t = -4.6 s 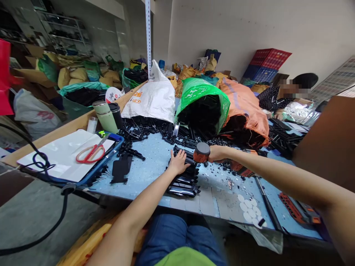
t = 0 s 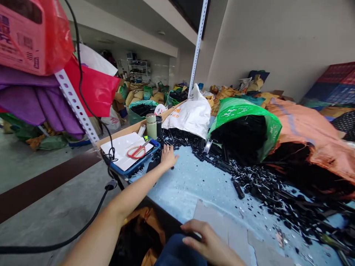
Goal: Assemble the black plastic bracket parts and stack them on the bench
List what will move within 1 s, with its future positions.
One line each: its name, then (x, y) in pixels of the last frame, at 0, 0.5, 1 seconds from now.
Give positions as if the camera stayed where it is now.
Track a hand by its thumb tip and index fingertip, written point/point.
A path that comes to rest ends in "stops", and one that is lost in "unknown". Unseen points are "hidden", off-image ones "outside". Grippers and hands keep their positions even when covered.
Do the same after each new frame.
handful of black plastic parts: (169, 142) (169, 142) (186, 157)
left hand: (177, 156)/(172, 148) (177, 138)/(168, 137) (192, 151)/(190, 151)

